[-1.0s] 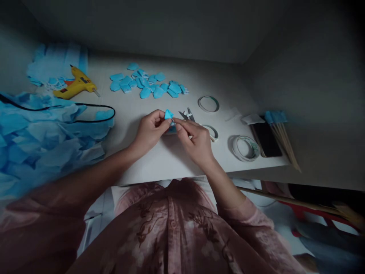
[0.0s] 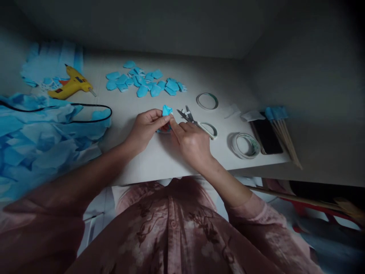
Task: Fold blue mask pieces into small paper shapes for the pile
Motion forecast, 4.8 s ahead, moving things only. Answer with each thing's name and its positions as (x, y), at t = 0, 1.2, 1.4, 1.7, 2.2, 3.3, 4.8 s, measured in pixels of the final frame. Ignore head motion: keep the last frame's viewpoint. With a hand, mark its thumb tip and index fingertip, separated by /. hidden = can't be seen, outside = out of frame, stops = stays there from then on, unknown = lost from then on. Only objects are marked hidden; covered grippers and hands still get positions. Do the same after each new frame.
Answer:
small folded blue mask shape: (167, 112) (171, 110) (170, 112) (173, 115) (176, 114) (182, 118) (168, 110)
left hand: (172, 118)/(169, 121) (170, 116)/(167, 118) (170, 119)/(167, 121) (173, 123)/(170, 124) (167, 115)/(169, 111) (174, 123)/(173, 118) (166, 116)/(163, 116)
right hand: (174, 129)/(168, 120) (175, 110)/(173, 97) (181, 105)/(174, 96) (172, 117)/(170, 100) (176, 114)/(175, 93) (180, 111)/(176, 93) (197, 118)/(191, 114)

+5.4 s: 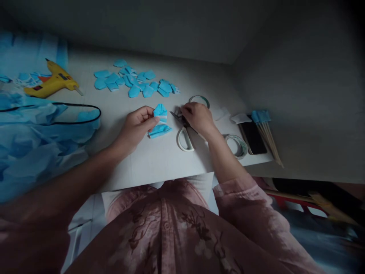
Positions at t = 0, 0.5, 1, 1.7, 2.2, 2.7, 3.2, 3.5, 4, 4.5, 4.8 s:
right hand: (185, 109)/(181, 114) (182, 106)/(180, 112) (182, 109)/(180, 111) (174, 111)/(170, 112) (171, 112)/(168, 115) (169, 114)/(165, 117) (166, 115)/(163, 118) (165, 118)/(161, 118) (167, 115)/(161, 117) (170, 110)/(169, 115) (167, 113)/(166, 116)

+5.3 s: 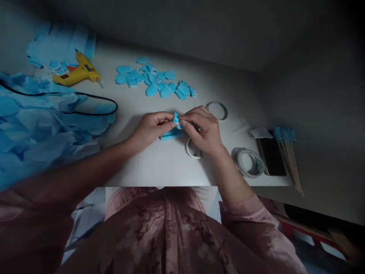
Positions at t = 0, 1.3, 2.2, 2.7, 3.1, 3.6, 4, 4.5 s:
small folded blue mask shape: (177, 119) (183, 117) (182, 123) (180, 119) (181, 122) (182, 122) (201, 97) (211, 84)
left hand: (178, 124)/(176, 123) (181, 127)/(177, 123) (179, 129)/(173, 130) (178, 127)/(171, 129) (178, 130)/(172, 131) (178, 129)/(172, 130) (176, 122)/(179, 120) (173, 123)/(176, 123)
right hand: (182, 122)/(175, 123) (185, 114)/(183, 98) (189, 110)/(185, 105) (180, 121)/(176, 104) (180, 122)/(175, 107) (187, 115)/(185, 109) (205, 90)/(206, 80) (218, 79)/(216, 72)

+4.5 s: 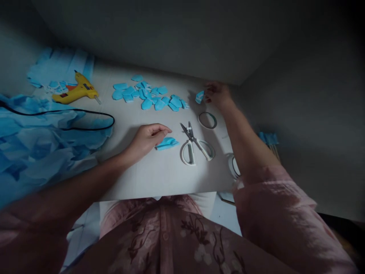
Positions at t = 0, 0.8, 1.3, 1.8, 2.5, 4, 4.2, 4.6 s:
small folded blue mask shape: (200, 97) (198, 103) (197, 110) stops
blue and white rectangular mask piece: (167, 143) (167, 143) (166, 124) (162, 116) (167, 116) (172, 115) (174, 113) (169, 115)
left hand: (168, 134)/(170, 133) (158, 120)/(161, 121) (152, 114)/(157, 116) (167, 126)/(164, 131) (162, 126)/(159, 131) (164, 128)/(161, 131) (157, 119)/(157, 121) (166, 127)/(165, 130)
right hand: (206, 92)/(204, 87) (183, 120)/(178, 120) (172, 125)/(175, 127) (164, 120)/(166, 121) (174, 115)/(176, 122) (179, 115)/(177, 117) (179, 112)/(176, 117) (175, 115)/(172, 122)

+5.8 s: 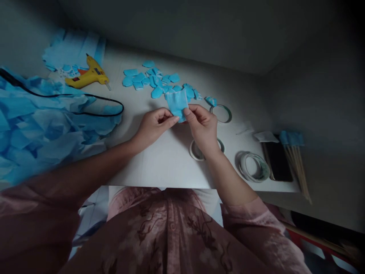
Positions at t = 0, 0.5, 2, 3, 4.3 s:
blue and white rectangular mask piece: (177, 105) (181, 104) (174, 123) (170, 123) (173, 119)
left hand: (178, 118)/(171, 123) (173, 119)/(172, 121) (175, 117)/(174, 116) (177, 117)/(177, 108) (179, 123)/(177, 100)
right hand: (183, 107)/(180, 114) (187, 105)/(182, 113) (185, 111)/(178, 100) (178, 122)/(181, 121) (177, 118)/(175, 106)

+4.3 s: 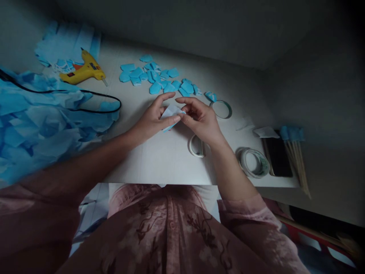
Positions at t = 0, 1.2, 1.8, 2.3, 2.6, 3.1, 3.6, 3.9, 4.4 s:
blue and white rectangular mask piece: (172, 115) (175, 101) (166, 96) (169, 101) (173, 105) (172, 103) (173, 105) (175, 103) (177, 105)
left hand: (178, 119)/(175, 96) (178, 108)/(174, 116) (169, 100)/(164, 108) (172, 104)/(167, 113) (176, 111)/(170, 120) (174, 109)/(167, 119) (174, 111)/(168, 122) (177, 109)/(171, 115) (174, 111)/(168, 117)
right hand: (176, 113)/(174, 102) (180, 111)/(178, 95) (212, 93)/(215, 75) (182, 114)/(178, 95) (175, 118)/(172, 120) (175, 115)/(173, 115) (176, 111)/(179, 105) (179, 109)/(180, 94) (176, 112)/(174, 99)

